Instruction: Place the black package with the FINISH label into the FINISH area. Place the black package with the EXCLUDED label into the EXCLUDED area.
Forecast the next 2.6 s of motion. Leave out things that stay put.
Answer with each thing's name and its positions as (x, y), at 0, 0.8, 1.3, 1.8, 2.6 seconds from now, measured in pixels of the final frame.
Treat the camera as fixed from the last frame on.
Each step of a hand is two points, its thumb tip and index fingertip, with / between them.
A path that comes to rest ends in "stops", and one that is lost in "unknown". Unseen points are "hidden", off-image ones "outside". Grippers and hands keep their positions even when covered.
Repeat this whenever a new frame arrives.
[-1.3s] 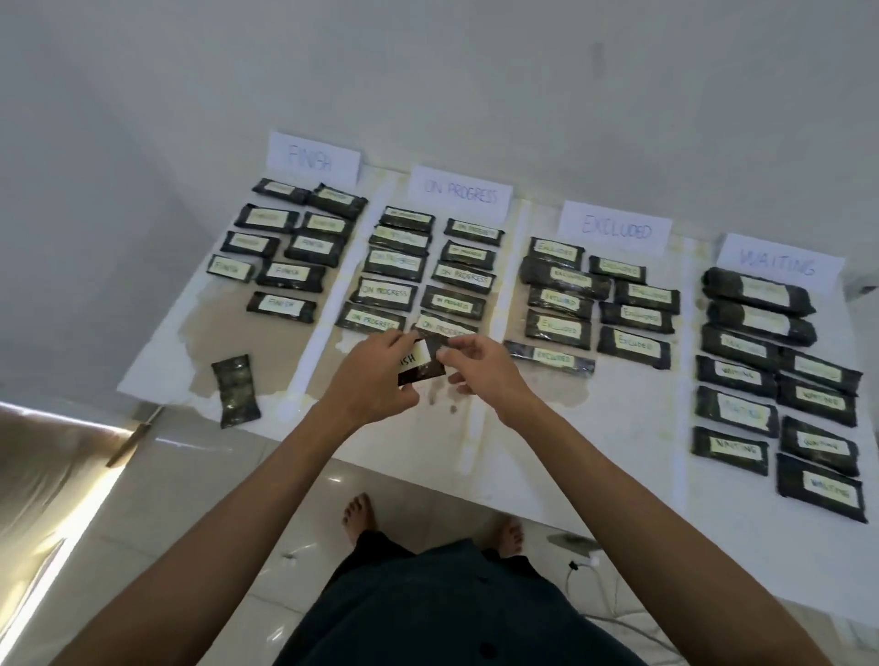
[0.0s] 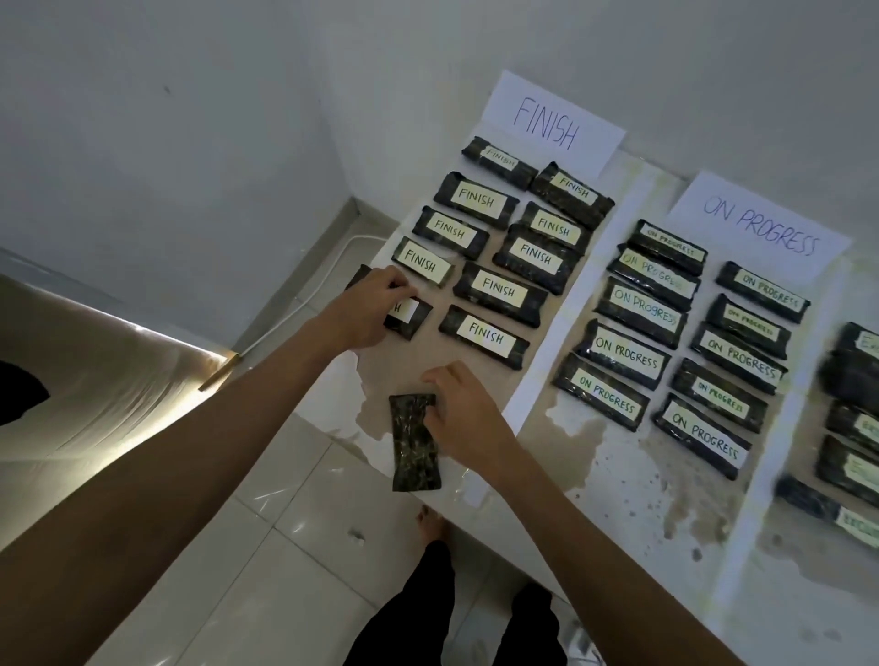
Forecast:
black package with EXCLUDED label: (415, 441) (404, 438) (451, 426) (501, 478) outside
left hand: (377, 319)/(411, 286) (367, 435)/(384, 393) (408, 405)/(410, 388) (457, 450)/(455, 438) (769, 537)/(759, 531)
right hand: (429, 403)/(422, 376) (418, 484)/(406, 445) (465, 415)/(461, 405) (513, 447)/(510, 432) (807, 611)/(814, 545)

